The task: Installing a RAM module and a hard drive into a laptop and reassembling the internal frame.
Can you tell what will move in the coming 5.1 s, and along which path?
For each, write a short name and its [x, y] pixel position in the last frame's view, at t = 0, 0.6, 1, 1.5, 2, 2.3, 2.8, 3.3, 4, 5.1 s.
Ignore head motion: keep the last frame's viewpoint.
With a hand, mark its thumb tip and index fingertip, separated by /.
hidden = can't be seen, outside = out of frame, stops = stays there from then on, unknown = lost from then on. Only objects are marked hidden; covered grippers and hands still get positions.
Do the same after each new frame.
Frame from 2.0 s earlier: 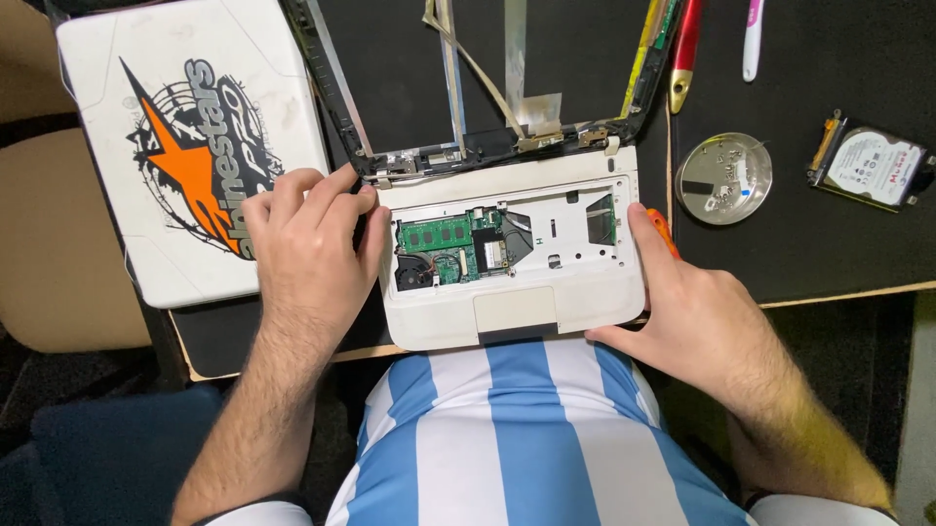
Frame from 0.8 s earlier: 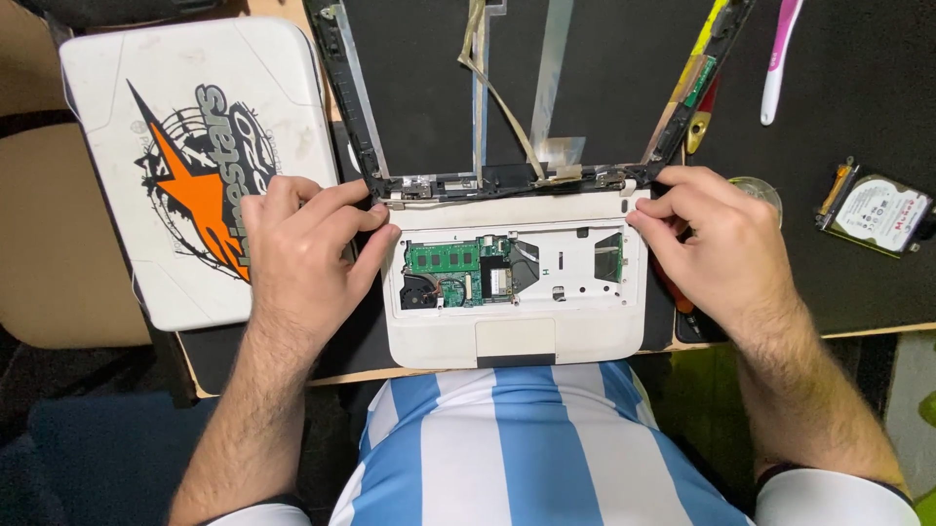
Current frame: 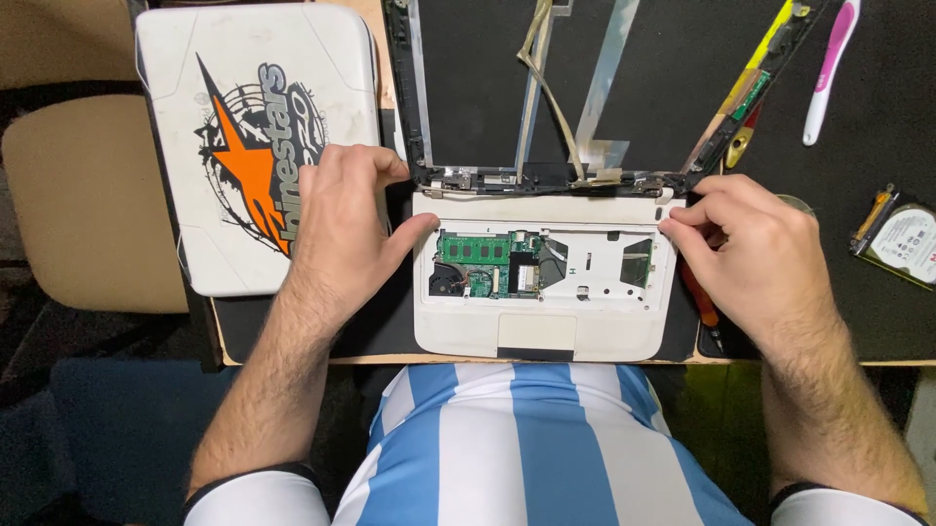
open white laptop: [541, 213] [548, 209] [546, 211] [540, 202] [554, 205] [562, 199] [543, 218] [523, 252] [532, 263] [544, 243]
left hand: [431, 222]/[398, 175] [432, 217]/[405, 166] [432, 329]/[403, 293] [436, 324]/[445, 302] [454, 344]/[448, 310] [463, 345]/[446, 299] [394, 305]/[414, 262] [377, 286]/[412, 250] [424, 279]/[407, 237] [408, 338]/[397, 271]
right hand: [669, 221]/[683, 219] [680, 224]/[700, 223] [649, 350]/[677, 296] [657, 326]/[643, 284] [614, 342]/[638, 276] [658, 314]/[655, 275] [671, 308]/[652, 275] [671, 288]/[642, 268] [613, 280]/[638, 240] [618, 407]/[680, 284]

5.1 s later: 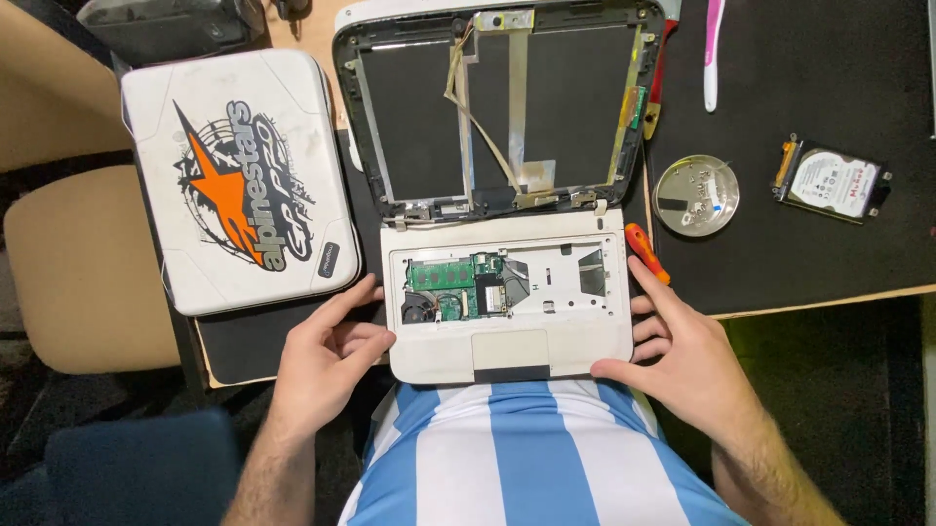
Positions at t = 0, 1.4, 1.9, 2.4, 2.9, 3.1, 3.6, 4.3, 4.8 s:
open white laptop: [502, 234] [494, 190] stops
hard drive in a black caddy: [831, 181] [831, 181] [833, 176] [558, 248] [566, 243] [567, 244] [556, 243] [550, 240] [548, 233]
left hand: [386, 338]/[370, 278] [430, 327]/[425, 324] [460, 323]/[458, 320] [478, 286]/[446, 296] [497, 274]/[486, 230] [501, 255]/[487, 224] [495, 228]/[475, 230] [506, 295]/[492, 268] [514, 290]/[499, 265]
right hand: [594, 379]/[632, 255] [731, 248]/[745, 251] [801, 204]/[826, 153] [550, 278]/[541, 243] [558, 272]/[553, 238] [561, 273]/[554, 238] [550, 271]/[541, 236] [548, 265]/[548, 234] [611, 265]/[621, 268]

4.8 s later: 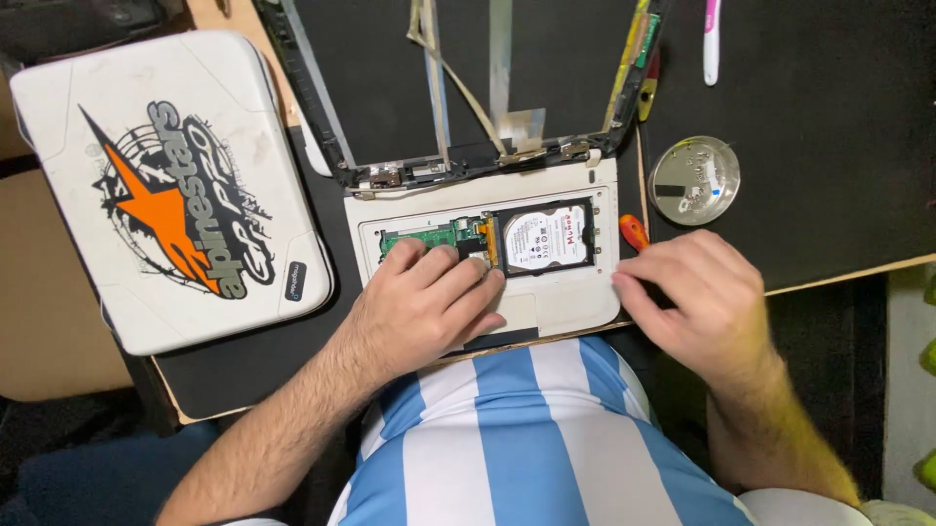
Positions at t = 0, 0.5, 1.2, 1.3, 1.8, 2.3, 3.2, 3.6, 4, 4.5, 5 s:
orange screwdriver: [636, 235] [627, 258] [771, 207] [763, 214] [772, 223] [788, 169] [698, 192] [720, 201] [840, 126] [775, 205] [791, 198]
small white ribbon cable with blue tip: [712, 177] [712, 177] [712, 177] [712, 177] [712, 177] [710, 172] [758, 59] stops
left hand: [512, 307]/[493, 278] [595, 312]/[583, 266] [608, 306]/[598, 256] [606, 304]/[597, 256] [613, 303]/[602, 254] [594, 305]/[599, 253] [608, 303]/[596, 255] [606, 302]/[596, 256] [597, 305]/[599, 253] stops
right hand: [614, 269]/[625, 272] [643, 269]/[651, 261] [762, 195]/[790, 182] [750, 196]/[783, 189] [767, 191]/[779, 191] [736, 147]/[791, 168] [700, 182]/[725, 182] [722, 175]/[740, 182] [857, 117]/[816, 139] [773, 167]/[770, 180] [780, 165]/[783, 171]

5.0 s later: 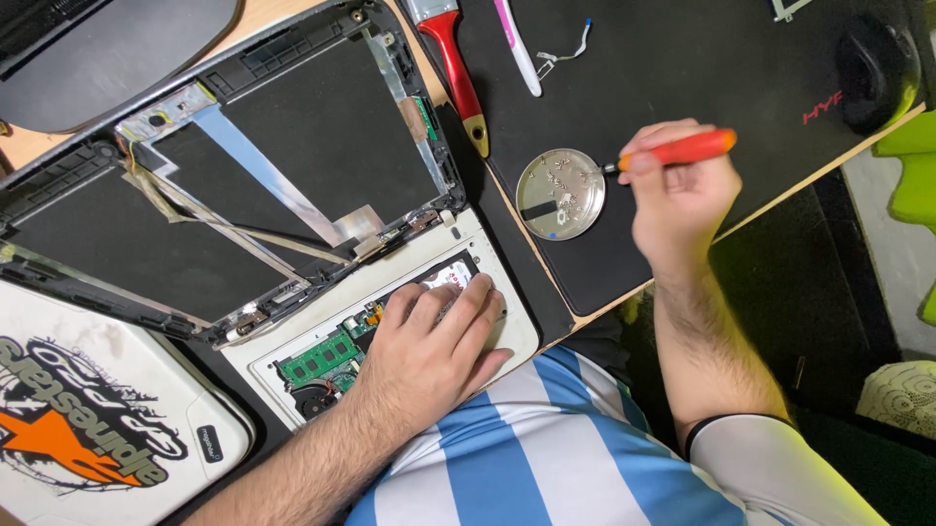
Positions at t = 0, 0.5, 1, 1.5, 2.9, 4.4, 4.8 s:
orange screwdriver: [674, 152] [723, 117] [727, 134] [633, 163] [675, 142] [654, 158] [659, 162]
tiny screw: hidden [628, 141] [609, 121] stops
right hand: [636, 144]/[643, 147] [712, 106]/[708, 109] [716, 124]/[713, 122] [586, 157]/[607, 157] [650, 135]/[656, 135] [609, 155]/[635, 150] [619, 155]/[642, 153]

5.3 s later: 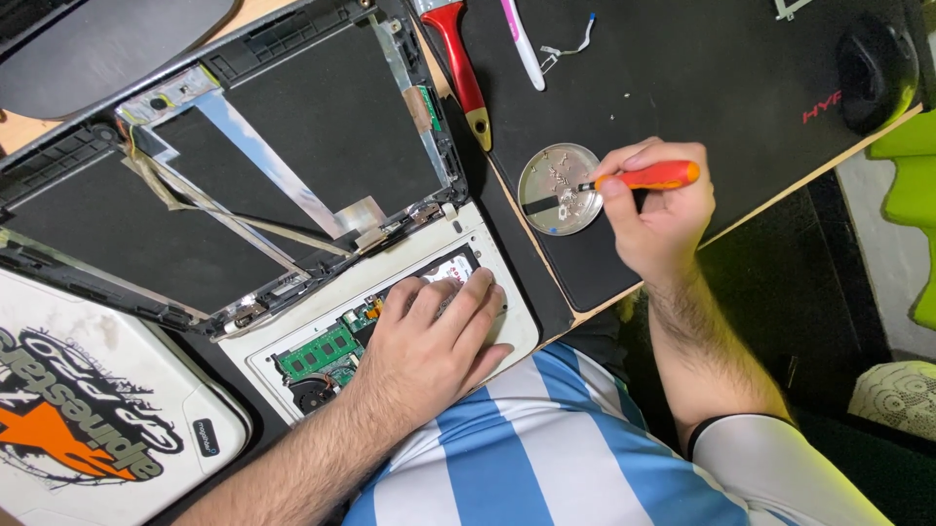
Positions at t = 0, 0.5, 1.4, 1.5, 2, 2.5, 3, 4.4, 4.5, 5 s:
orange screwdriver: [641, 178] [652, 173] [641, 175] [638, 175] [679, 152] [665, 154] [746, 95] [684, 148] [649, 163] [623, 166]
tiny screw: hidden hidden hidden hidden hidden hidden [645, 123] [637, 89] stops
right hand: [599, 170]/[625, 171] [612, 166]/[637, 169] [601, 166]/[630, 163] [600, 166]/[627, 163] [644, 143]/[666, 135] [626, 152]/[656, 135] [729, 86]/[721, 87] [649, 143]/[660, 134] [608, 161]/[632, 151] [585, 164]/[608, 154]

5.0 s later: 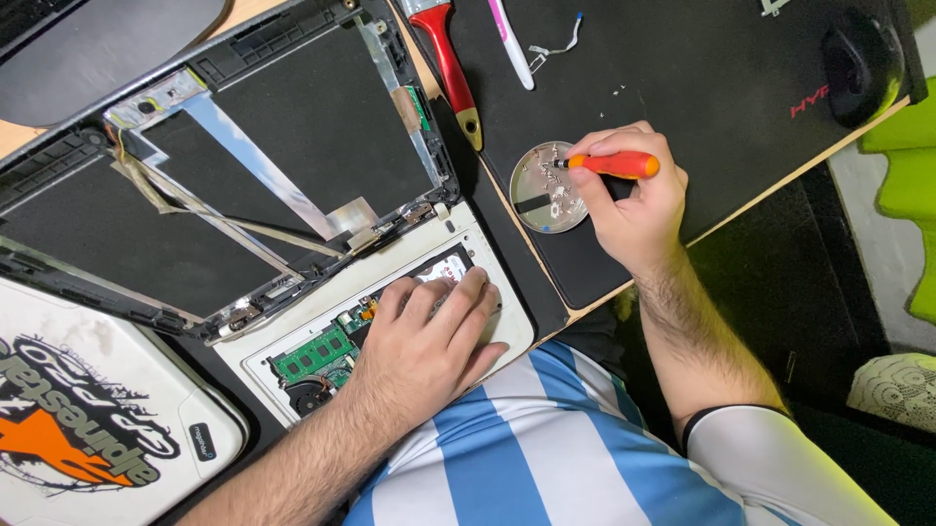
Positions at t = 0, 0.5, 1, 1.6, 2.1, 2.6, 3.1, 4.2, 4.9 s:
orange screwdriver: [611, 164] [644, 147] [680, 124] [727, 85] [735, 92] [725, 126] [697, 147] [644, 151] [630, 145]
tiny screw: hidden [565, 154] [589, 147] [644, 85] [625, 72] stops
right hand: [573, 162]/[596, 152] [605, 146]/[634, 137] [650, 121]/[674, 116] [709, 78]/[722, 79] [713, 84]/[716, 78] [697, 118]/[694, 110] [662, 140]/[689, 123] [608, 146]/[638, 130] [593, 141]/[627, 127]

